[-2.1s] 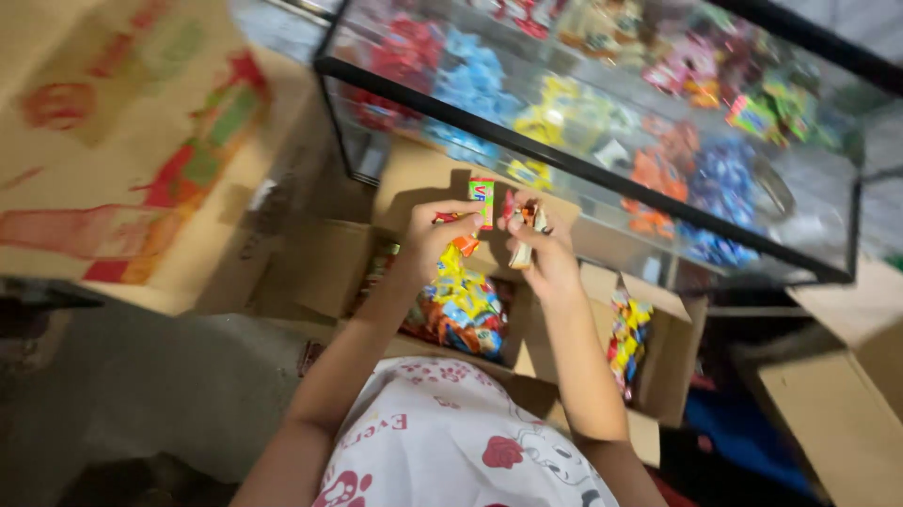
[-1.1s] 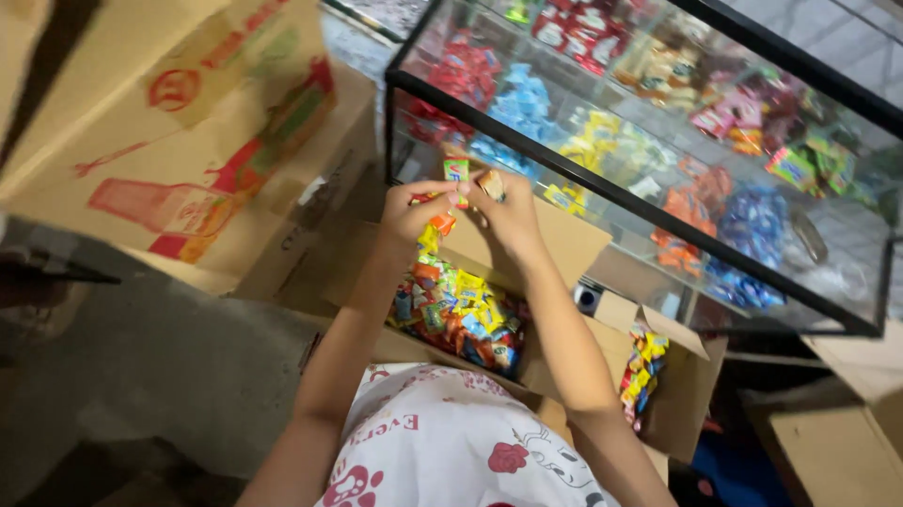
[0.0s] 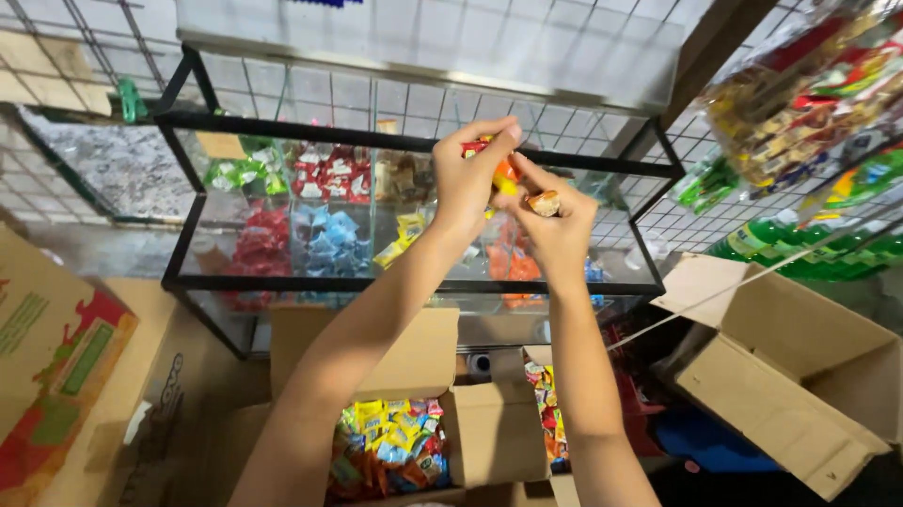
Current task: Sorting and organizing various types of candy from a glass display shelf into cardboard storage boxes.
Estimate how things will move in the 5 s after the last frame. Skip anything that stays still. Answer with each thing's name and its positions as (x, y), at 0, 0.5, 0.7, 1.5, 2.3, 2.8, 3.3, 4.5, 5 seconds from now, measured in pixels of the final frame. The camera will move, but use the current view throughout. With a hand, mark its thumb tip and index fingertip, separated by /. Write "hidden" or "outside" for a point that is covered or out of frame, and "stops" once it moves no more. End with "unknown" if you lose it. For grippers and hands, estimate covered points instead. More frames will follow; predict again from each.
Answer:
small bunch of mixed candies: (494, 166) (474, 314) (471, 368) (472, 353) (387, 307) (373, 289) (352, 292) (431, 349) (413, 346)
brown and cream wrapped candies: (543, 203) (546, 305) (522, 352) (541, 327) (427, 325) (420, 306) (413, 289) (545, 341) (600, 303)
orange wrapped candy: (505, 170) (480, 291) (469, 351) (501, 310) hidden hidden hidden hidden hidden
left hand: (514, 133)/(516, 126) (495, 309)/(499, 277) (489, 367)/(491, 342) (493, 351)/(493, 333) (374, 267)/(367, 256) (362, 270)/(359, 253) (370, 276)/(362, 257) (456, 343)/(443, 317) (434, 342)/(422, 326)
right hand: (499, 198)/(518, 158) (509, 302)/(509, 288) (496, 348)/(498, 343) (513, 320)/(521, 323) (399, 322)/(399, 304) (392, 270)/(409, 256) (388, 282)/(411, 258) (532, 324)/(533, 330) (585, 281)/(577, 290)

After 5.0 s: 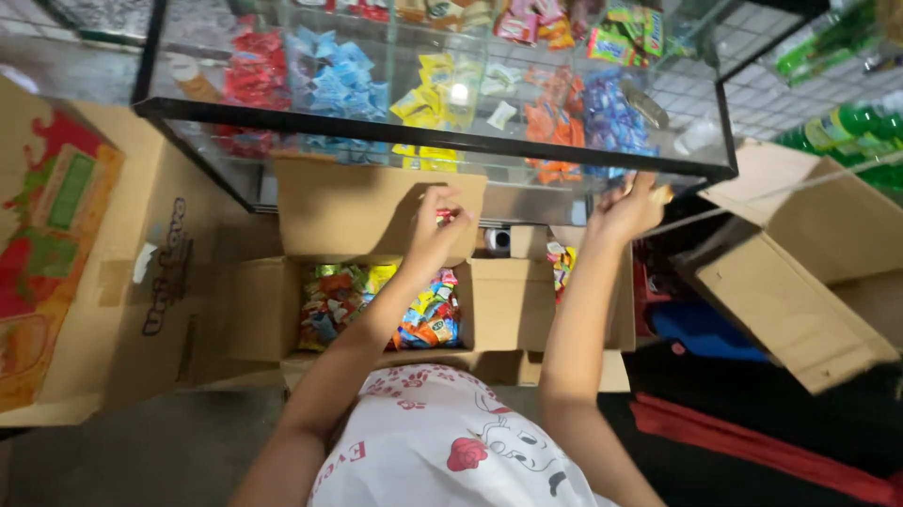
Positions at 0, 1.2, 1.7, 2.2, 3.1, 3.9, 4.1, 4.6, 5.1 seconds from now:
small bunch of mixed candies: (444, 215) (396, 219) (362, 224) (383, 228) (383, 227) (396, 221) (389, 193) (425, 58) (429, 67)
brown and cream wrapped candies: (660, 194) (428, 216) (427, 231) (425, 232) (419, 233) (458, 230) (475, 204) outside outside
left hand: (468, 214)/(456, 196) (411, 231)/(390, 197) (391, 225)/(374, 213) (374, 207)/(387, 206) (405, 216)/(412, 212) (425, 216)/(424, 210) (418, 186)/(410, 172) (424, 69)/(409, 35) (431, 97)/(409, 86)
right hand: (650, 167)/(638, 177) (425, 192)/(388, 187) (407, 228)/(399, 216) (474, 201)/(460, 209) (412, 231)/(411, 206) (439, 225)/(439, 203) (457, 186)/(453, 162) outside outside

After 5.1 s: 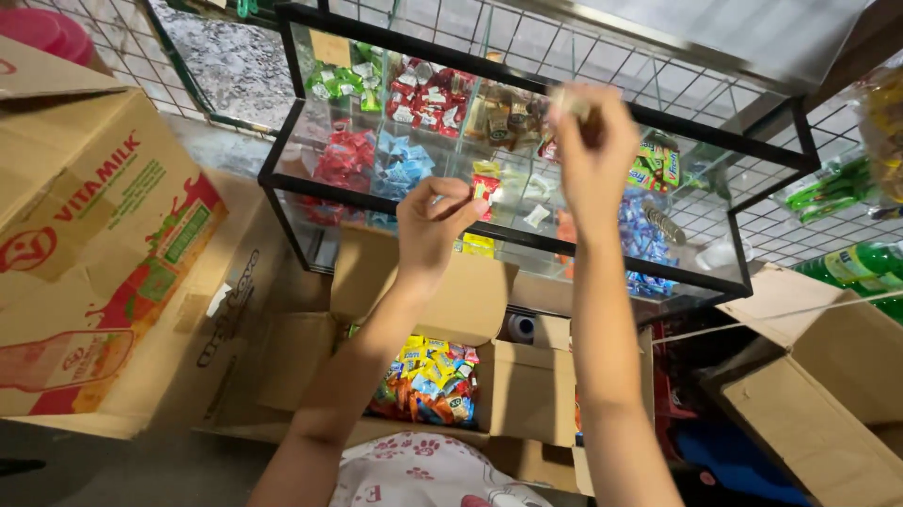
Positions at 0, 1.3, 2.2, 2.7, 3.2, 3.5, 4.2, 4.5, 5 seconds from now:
large handful of mixed candies: hidden hidden (417, 367) (400, 356) (401, 358) (397, 355) (397, 355) (399, 359) (411, 365)
bunch of yellow candies: hidden hidden (447, 369) (463, 348) (482, 261) (479, 210) (471, 198) (471, 198) hidden
light blue wrapped candy: hidden hidden hidden (457, 364) (473, 284) (472, 273) (472, 246) (479, 258) (466, 331)
green gum packet: hidden hidden hidden hidden hidden hidden hidden (497, 274) (480, 340)
left hand: (482, 206)/(466, 195) (402, 405)/(406, 356) (420, 373)/(417, 361) (406, 366)/(401, 355) (403, 366)/(401, 354) (399, 364)/(398, 350) (401, 362)/(400, 349) (402, 361)/(401, 349) (418, 356)/(417, 343)
right hand: (556, 107)/(566, 92) (426, 414)/(409, 366) (454, 361)/(439, 350) (458, 354)/(457, 327) (473, 271)/(480, 256) (476, 236)/(489, 194) (470, 234)/(480, 208) (485, 249)/(479, 236) (494, 327)/(479, 318)

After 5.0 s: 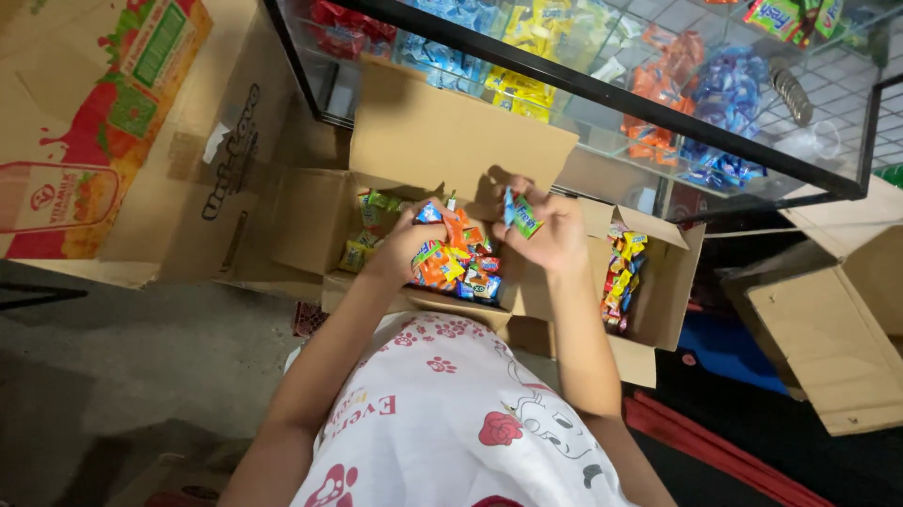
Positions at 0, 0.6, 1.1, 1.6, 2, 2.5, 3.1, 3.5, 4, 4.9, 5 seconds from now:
large handful of mixed candies: (439, 239) (435, 228) (423, 221) (507, 204) (569, 178) (622, 132) (490, 220) (476, 229) (398, 184) (405, 116) (398, 95)
light blue wrapped candy: (509, 207) (495, 149) hidden hidden hidden hidden hidden hidden hidden hidden hidden
green gum packet: (525, 220) (521, 169) (611, 149) (753, 119) outside hidden hidden hidden hidden hidden hidden
bunch of yellow, orange and green candies: hidden hidden hidden hidden hidden hidden hidden hidden (478, 231) outside outside
left hand: (447, 229)/(447, 215) (441, 219)/(445, 207) (424, 203)/(424, 191) (507, 175)/(520, 169) (577, 134)/(599, 145) (633, 112)/(622, 94) (505, 228)/(495, 220) (488, 232)/(482, 222) (407, 184)/(397, 173) (412, 101)/(396, 85) (412, 83)/(392, 64)
right hand: (544, 206)/(527, 193) (493, 164)/(496, 137) (471, 130)/(464, 122) (738, 135)/(766, 115) outside (669, 167)/(656, 83) (505, 212)/(489, 200) (485, 206)/(470, 199) (494, 211)/(480, 199) outside outside

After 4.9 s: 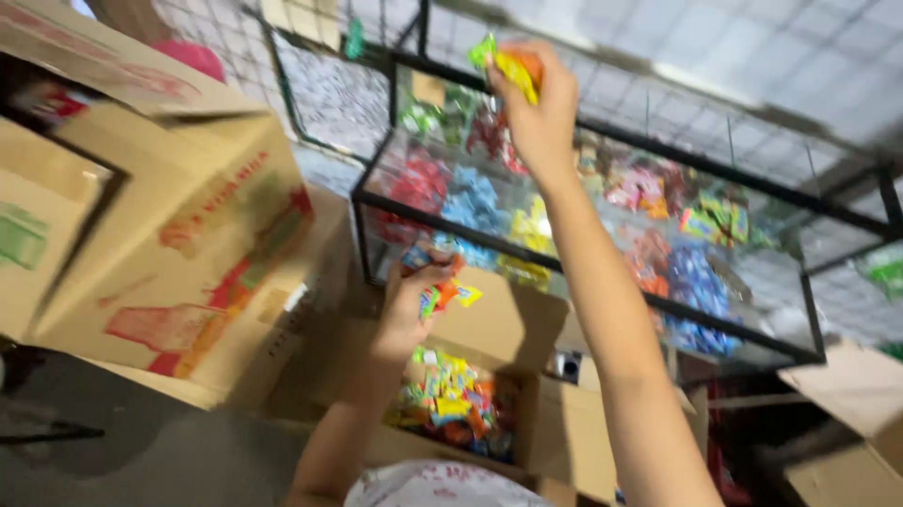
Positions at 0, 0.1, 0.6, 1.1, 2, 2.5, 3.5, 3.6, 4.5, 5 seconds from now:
large handful of mixed candies: (439, 282) (435, 269) (456, 279) (485, 336) (468, 341) (467, 341) (469, 344) (472, 342) (475, 342) (465, 357)
bunch of yellow, orange and green candies: (511, 68) (481, 31) (585, 155) (573, 327) (538, 323) (643, 328) (542, 334) (535, 328) (574, 347) (608, 349)
left hand: (444, 272)/(434, 262) (446, 262)/(433, 251) (462, 272)/(451, 261) (488, 328)/(487, 320) (473, 335)/(472, 326) (468, 333)/(468, 324) (472, 336)/(472, 328) (473, 332)/(472, 324) (474, 332)/(474, 326) (467, 344)/(467, 339)
right hand: (492, 78)/(501, 60) (472, 32)/(479, 15) (582, 132)/(571, 123) (565, 303)/(563, 313) (538, 301)/(530, 298) (675, 303)/(665, 300) (548, 310)/(551, 300) (538, 305)/(543, 297) (592, 333)/(575, 308) (627, 326)/(622, 313)

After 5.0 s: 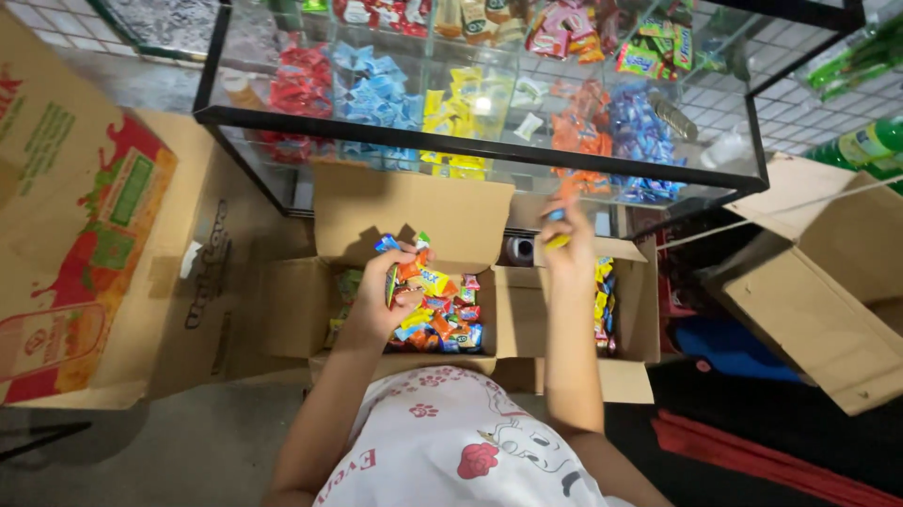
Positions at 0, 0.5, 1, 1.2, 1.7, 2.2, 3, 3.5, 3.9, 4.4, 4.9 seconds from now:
large handful of mixed candies: (409, 270) (426, 264) (439, 273) (433, 269) (419, 265) (428, 248) (457, 272) (454, 279) (451, 270) (455, 268) (604, 176)
bunch of yellow, orange and green candies: (559, 223) (601, 227) (656, 192) (634, 197) hidden hidden hidden hidden hidden hidden hidden
left hand: (407, 257)/(406, 251) (423, 254)/(423, 248) (434, 259)/(435, 252) (430, 258)/(430, 251) (417, 252)/(416, 246) (441, 245)/(434, 234) (462, 273)/(464, 264) (419, 252)/(426, 224) (428, 253)/(425, 256) (440, 266)/(442, 261) (419, 254)/(423, 253)
right hand: (575, 194)/(568, 182) (614, 203)/(611, 185) (713, 143)/(716, 133) (664, 184)/(674, 179) (478, 155)/(496, 121) (471, 239)/(431, 231) (473, 248)/(446, 245) (468, 254)/(449, 245) (448, 263)/(443, 247) (450, 266)/(451, 254) (625, 151)/(629, 137)

